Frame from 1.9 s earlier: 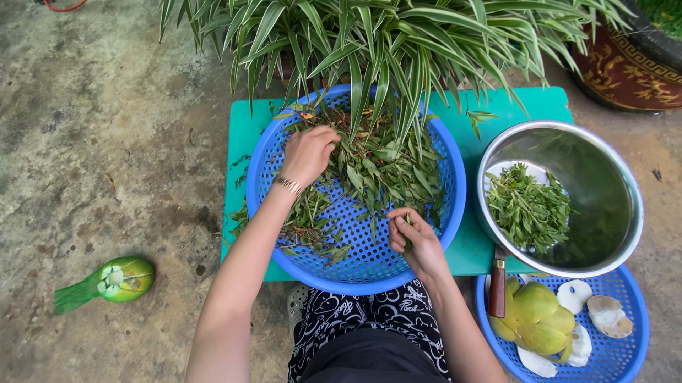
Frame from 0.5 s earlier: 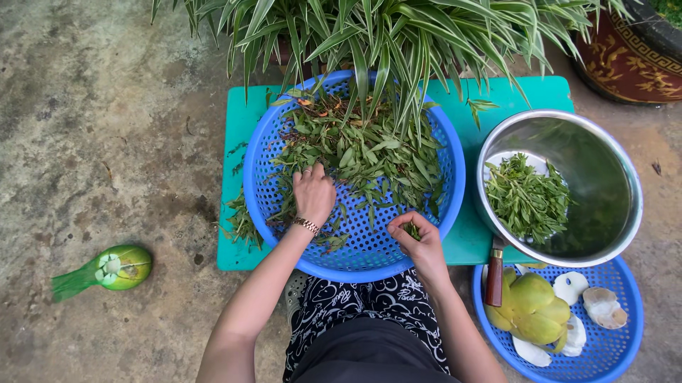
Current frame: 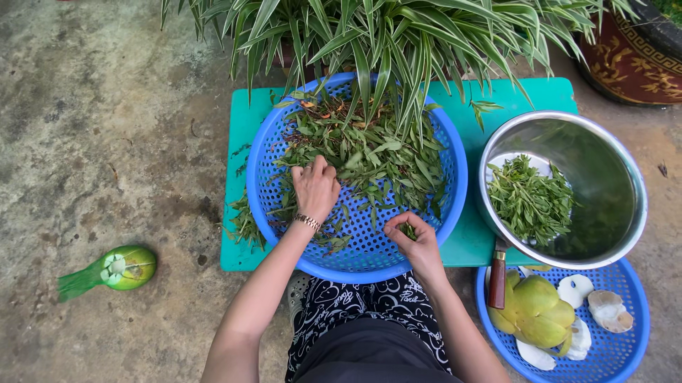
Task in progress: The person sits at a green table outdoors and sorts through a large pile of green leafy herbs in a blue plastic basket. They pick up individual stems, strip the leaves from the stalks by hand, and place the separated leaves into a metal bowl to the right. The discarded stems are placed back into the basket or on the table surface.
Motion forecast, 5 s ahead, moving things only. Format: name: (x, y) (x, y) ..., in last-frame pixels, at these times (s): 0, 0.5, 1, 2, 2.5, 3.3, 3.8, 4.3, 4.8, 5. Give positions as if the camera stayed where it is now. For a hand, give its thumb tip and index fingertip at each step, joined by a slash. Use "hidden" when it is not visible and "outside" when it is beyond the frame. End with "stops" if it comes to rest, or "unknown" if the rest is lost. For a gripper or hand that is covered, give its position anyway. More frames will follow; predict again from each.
handful of plucked herb leaves: (407, 230) (392, 227) (397, 223) (439, 226) (432, 220) (386, 235) (382, 229) (382, 231) (398, 220) (400, 222)
short leafy herb sprig: (330, 176) (361, 217) (368, 229) (341, 240) hidden hidden hidden hidden hidden hidden
small leafy herb sprig: hidden hidden hidden hidden (349, 216) (362, 232) (360, 237) (357, 242) (347, 246) (343, 243)
left hand: (338, 181)/(332, 178) (351, 222)/(346, 221) (360, 229)/(352, 232) (345, 251)/(339, 236) (349, 211)/(346, 210) (359, 234)/(358, 232) (358, 238)/(357, 239) (350, 225)/(345, 225) (344, 235)/(340, 227) (330, 191)/(327, 182)
right hand: (387, 229)/(389, 230) (375, 221)/(373, 207) (385, 218)/(382, 217) (440, 201)/(435, 214) (411, 214)/(410, 216) (374, 237)/(368, 228) (374, 235)/(371, 228) (367, 234)/(362, 238) (399, 204)/(389, 204) (391, 201)/(386, 205)

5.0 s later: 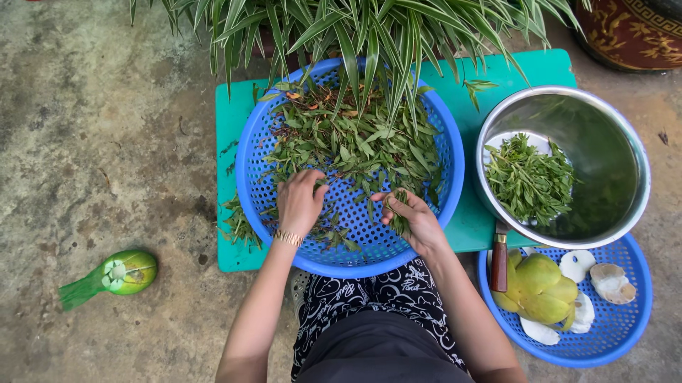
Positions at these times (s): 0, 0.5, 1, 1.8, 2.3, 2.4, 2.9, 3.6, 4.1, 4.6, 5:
handful of plucked herb leaves: (400, 216) (427, 198) (409, 215) (422, 199) (420, 204) (418, 205) (449, 196) (398, 234) (461, 205) (420, 238) (400, 222)
reddish leafy herb stem: (329, 180) (363, 187) (365, 200) (366, 196) (362, 204) (362, 204) (382, 216) (368, 219) (369, 217) (354, 212) (349, 214)
left hand: (326, 188)/(322, 178) (335, 200)/(327, 192) (342, 212)/(332, 202) (342, 214)/(334, 211) (333, 218)/(331, 214) (335, 220)/(334, 216) (369, 228)/(365, 224) (357, 230)/(357, 225) (348, 232)/(347, 226) (323, 230)/(326, 226) (316, 227)/(319, 223)
right hand: (390, 195)/(385, 199) (399, 194)/(399, 189) (392, 210)/(386, 198) (398, 198)/(398, 186) (390, 204)/(392, 186) (391, 198)/(390, 191) (450, 183)/(445, 186) (392, 236)/(379, 218) (460, 188)/(459, 187) (398, 221)/(396, 214) (381, 219)/(373, 199)

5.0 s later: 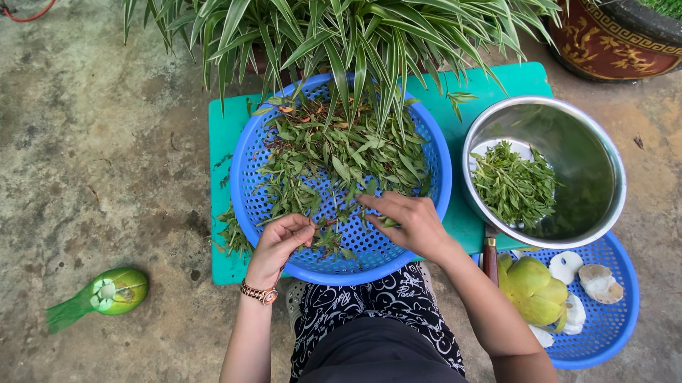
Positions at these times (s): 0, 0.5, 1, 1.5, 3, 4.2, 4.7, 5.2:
handful of plucked herb leaves: (390, 222) (403, 215) (437, 215) (435, 237) (435, 222) (378, 227) (369, 246) (368, 244)
reddish leafy herb stem: (341, 217) (334, 239) hidden hidden hidden hidden hidden hidden
long-leaved herb sprig: hidden hidden hidden hidden (383, 205) (355, 243) (352, 240) (338, 226)
left hand: (310, 231)/(313, 228) (322, 244)/(320, 240) (312, 159)/(317, 155) (313, 146)/(314, 152) (355, 205)/(357, 199) (332, 212)/(336, 212) (334, 215)/(338, 215) (328, 210)/(330, 204)
right hand: (372, 220)/(363, 200) (385, 213)/(379, 211) (435, 191)/(431, 202) (428, 213)/(429, 222) (406, 214)/(403, 210) (362, 217)/(361, 219) (357, 237)/(353, 240) (353, 225)/(345, 231)

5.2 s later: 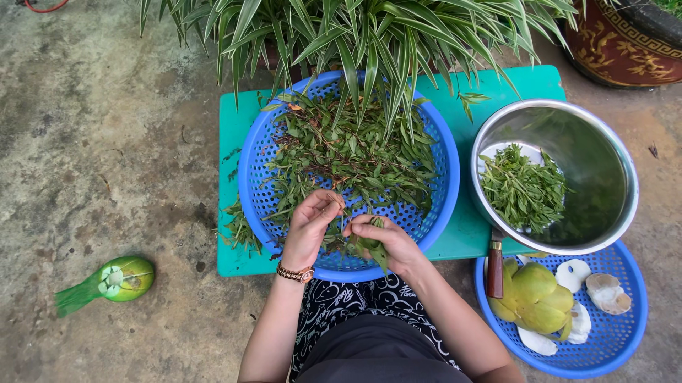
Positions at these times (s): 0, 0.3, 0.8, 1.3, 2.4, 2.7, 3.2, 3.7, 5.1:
handful of plucked herb leaves: (373, 243) (374, 245) (412, 239) (437, 232) (395, 219) (432, 189) (394, 222) (395, 225) (408, 221)
long-leaved herb sprig: (344, 223) (341, 221) (336, 238) hidden hidden hidden hidden hidden hidden
red-stalked herb sprig: hidden hidden hidden (370, 179) (368, 206) (352, 216) (358, 219) (360, 224) (347, 236)
left hand: (335, 207)/(338, 201) (335, 207)/(336, 202) (330, 205)/(330, 199) (353, 184)/(348, 178) (348, 228)/(350, 222) (347, 230)/(352, 228) (348, 224)/(346, 220) (349, 231)/(348, 227) (334, 239)/(334, 238)
right hand: (359, 223)/(351, 228) (357, 228)/(353, 233) (408, 207)/(410, 219) (424, 207)/(416, 208) (394, 209)/(383, 192) (408, 184)/(407, 181) (370, 225)/(370, 213) (376, 220)/(372, 217) (384, 224)/(380, 222)

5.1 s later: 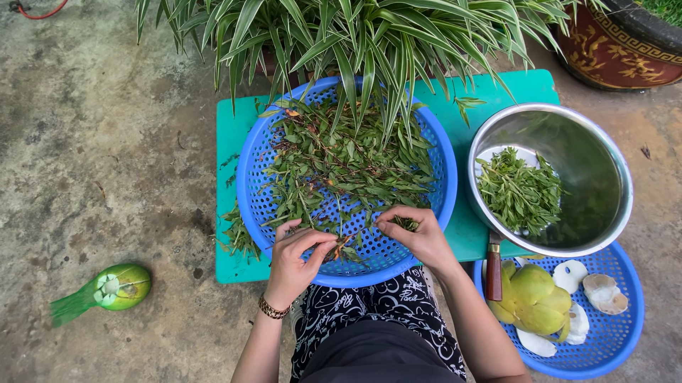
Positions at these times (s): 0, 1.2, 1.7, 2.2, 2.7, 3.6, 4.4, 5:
handful of plucked herb leaves: (406, 223) (455, 231) (450, 219) (402, 220) (448, 220) (405, 211) (436, 215) (415, 227)
broad-leaved herb stem: hidden (371, 191) (385, 194) (381, 205) (375, 215) (368, 221) (350, 236) hidden
left hand: (333, 243)/(332, 242) (349, 191)/(349, 191) (329, 215)/(327, 211) (363, 236)/(359, 220) (347, 225)/(346, 225) (349, 235)/(347, 234) (347, 229)/(343, 222) (341, 227)/(338, 221)
right hand: (381, 227)/(378, 226) (447, 203)/(438, 204) (423, 208)/(421, 201) (384, 220)/(383, 216) (426, 205)/(430, 204) (392, 210)/(390, 209) (421, 198)/(423, 200) (388, 217)/(392, 203)

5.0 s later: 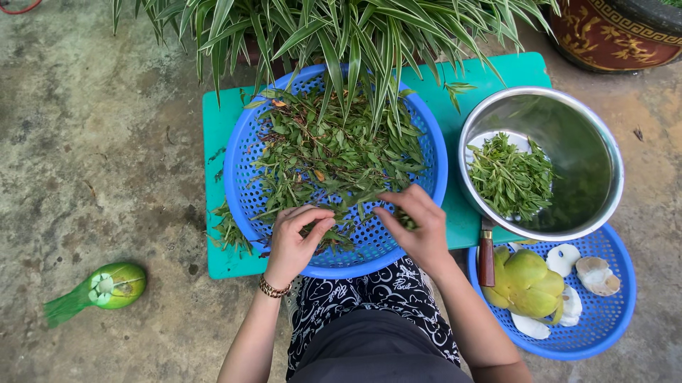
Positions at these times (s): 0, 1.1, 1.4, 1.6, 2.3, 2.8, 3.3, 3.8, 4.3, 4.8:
handful of plucked herb leaves: (406, 219) (386, 226) (429, 204) (391, 218) (425, 201) (383, 233) (434, 209) (432, 216) (431, 210) (391, 214)
thin green herb sprig: (354, 203) (351, 223) (348, 225) (349, 222) (343, 212) (345, 218) (347, 235) hidden hidden hidden
long leafy herb stem: hidden hidden hidden hidden hidden hidden hidden (344, 171) (371, 177) (371, 187)
left hand: (332, 222)/(330, 216) (337, 234)/(334, 231) (331, 234)/(332, 233) (332, 236)/(333, 235) (328, 221)/(326, 220) (328, 220)/(326, 219) (341, 251)/(348, 240) (321, 169)/(327, 167) (334, 183)/(329, 180) (332, 207)/(328, 204)
right hand: (379, 211)/(383, 196) (368, 220)/(367, 212) (413, 189)/(411, 187) (369, 224)/(361, 203) (419, 182)/(414, 187) (367, 230)/(365, 223) (428, 189)/(428, 189) (422, 197)/(422, 198) (406, 207)/(412, 203) (374, 199)/(374, 190)

